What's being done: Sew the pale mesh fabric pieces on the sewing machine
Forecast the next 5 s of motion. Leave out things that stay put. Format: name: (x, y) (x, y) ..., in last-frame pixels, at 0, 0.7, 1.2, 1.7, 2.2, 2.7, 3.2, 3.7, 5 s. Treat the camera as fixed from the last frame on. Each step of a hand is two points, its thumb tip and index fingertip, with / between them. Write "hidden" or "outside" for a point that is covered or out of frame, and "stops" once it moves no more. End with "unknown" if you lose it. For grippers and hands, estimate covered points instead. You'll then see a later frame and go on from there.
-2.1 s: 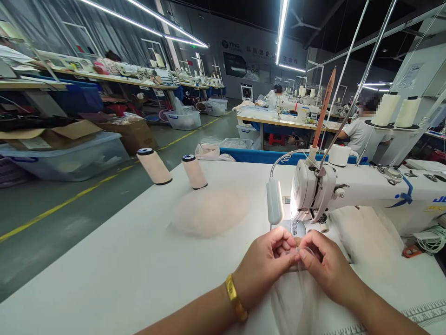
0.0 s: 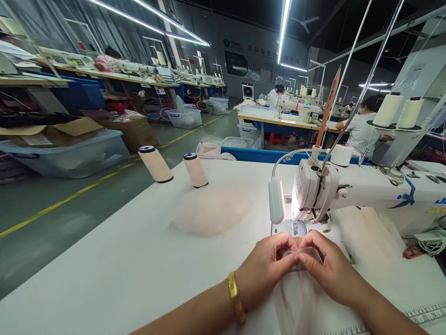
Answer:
pale sheer mesh fabric piece: (298, 290) (293, 290) (296, 284) (296, 275) (296, 272) (294, 277) (300, 243) (301, 251) (297, 256)
left hand: (305, 254)/(294, 262) (288, 250)/(290, 255) (291, 250)/(297, 257) (289, 247)/(298, 250) (289, 244)/(295, 249) (280, 278)/(285, 276) (292, 245)/(294, 249) (298, 251)/(289, 265) (286, 252)/(293, 261)
right hand: (298, 253)/(300, 258) (302, 246)/(302, 254) (306, 246)/(296, 253) (309, 243)/(297, 245) (310, 237)/(298, 237) (301, 292)/(301, 272) (310, 235)/(306, 244) (308, 248)/(308, 261) (304, 258)/(307, 268)

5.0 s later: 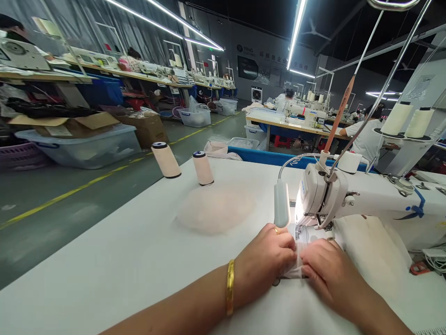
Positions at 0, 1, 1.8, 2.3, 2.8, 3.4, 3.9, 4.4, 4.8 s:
pale sheer mesh fabric piece: (298, 262) (298, 257) (297, 249) (298, 244) (298, 238) (296, 272) (297, 269) (302, 259) (298, 256)
left hand: (287, 257)/(294, 267) (283, 262)/(292, 268) (287, 252)/(292, 261) (286, 242)/(289, 253) unknown
right hand: (306, 265)/(308, 276) (319, 267)/(309, 276) (315, 263)/(296, 259) (317, 258)/(299, 253) (317, 254)/(299, 248) (310, 265)/(300, 273) (314, 265)/(301, 269) (317, 258)/(302, 260) (313, 267)/(301, 275)

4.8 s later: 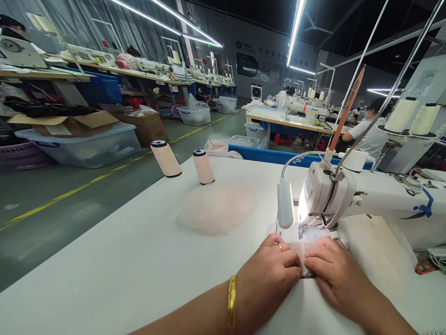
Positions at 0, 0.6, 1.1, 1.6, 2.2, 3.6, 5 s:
pale sheer mesh fabric piece: (302, 255) (300, 245) (299, 236) (293, 233) (286, 240) (302, 279) (302, 278)
left hand: (293, 269)/(299, 285) (285, 257)/(293, 263) (290, 241)/(292, 249) (291, 248)/(290, 233) (283, 266)/(279, 268) (293, 251)/(308, 247) (293, 249)/(310, 253)
right hand: (318, 267)/(305, 274) (319, 259)/(300, 257) (320, 252)/(301, 242) (320, 250)/(302, 239) (302, 266)/(285, 252) (309, 257)/(315, 274) (305, 255)/(299, 267)

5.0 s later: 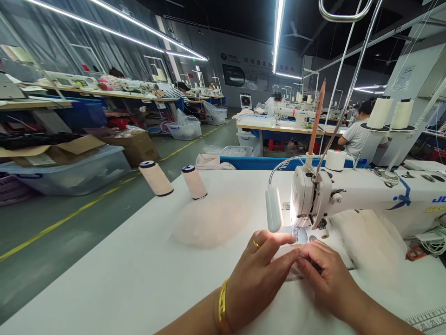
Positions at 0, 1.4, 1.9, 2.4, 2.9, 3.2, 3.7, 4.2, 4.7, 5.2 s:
pale sheer mesh fabric piece: (295, 279) (296, 283) (297, 282) (295, 284) outside (313, 315) (307, 294) (302, 284) (302, 279) (297, 280)
left hand: (285, 252)/(302, 254) (286, 253)/(294, 265) (284, 252)/(299, 257) (283, 252)/(290, 265) (313, 312)/(312, 327) (301, 287)/(300, 298) (294, 262)/(291, 281) (294, 262)/(295, 263) (296, 263)/(297, 257) (285, 263)/(295, 265)
right hand: (298, 256)/(294, 268) (307, 259)/(304, 267) (308, 259)/(304, 267) (306, 262)/(300, 264) (323, 319)/(329, 329) (310, 278)/(316, 284) (305, 250)/(307, 256) (307, 252)/(301, 263) (308, 248)/(296, 249) (302, 289)/(304, 277)

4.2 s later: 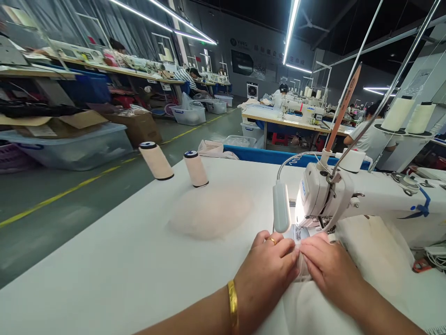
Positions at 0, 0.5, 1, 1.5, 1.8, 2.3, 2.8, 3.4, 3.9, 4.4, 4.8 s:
pale sheer mesh fabric piece: (302, 287) (302, 281) (298, 282) (307, 257) (301, 276) (300, 262) (300, 258) (297, 250) (294, 243) (295, 255) (299, 255)
left hand: (296, 262)/(297, 263) (296, 263)/(298, 257) (286, 262)/(296, 265) (296, 250)/(294, 258) (293, 267)/(300, 276) (292, 259)/(295, 267) (291, 260)/(297, 267) (292, 245)/(294, 256) (293, 250)/(293, 238) (294, 277)/(286, 273) (295, 269)/(290, 278)
right hand: (309, 254)/(302, 264) (311, 249)/(298, 248) (303, 292)/(306, 279) (317, 239)/(316, 256) (305, 282)/(316, 287) (308, 270)/(312, 274) (307, 268)/(305, 269) (307, 260)/(303, 262) (308, 258)/(301, 253) (313, 262)/(299, 250) (314, 265)/(306, 273)

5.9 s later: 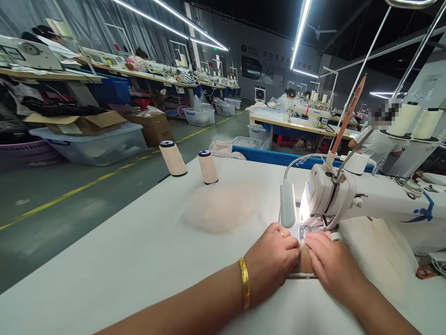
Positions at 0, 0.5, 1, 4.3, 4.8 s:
pale sheer mesh fabric piece: (298, 239) (300, 235) (288, 255) (329, 298) (318, 301)
left hand: (295, 257)/(297, 264) (293, 242)/(296, 254) (268, 268)/(272, 276) (306, 316)/(324, 322) (286, 316)/outside
right hand: (317, 251)/(302, 246) (314, 246)/(303, 237) (300, 276)/(293, 243) outside (350, 290)/(342, 298)

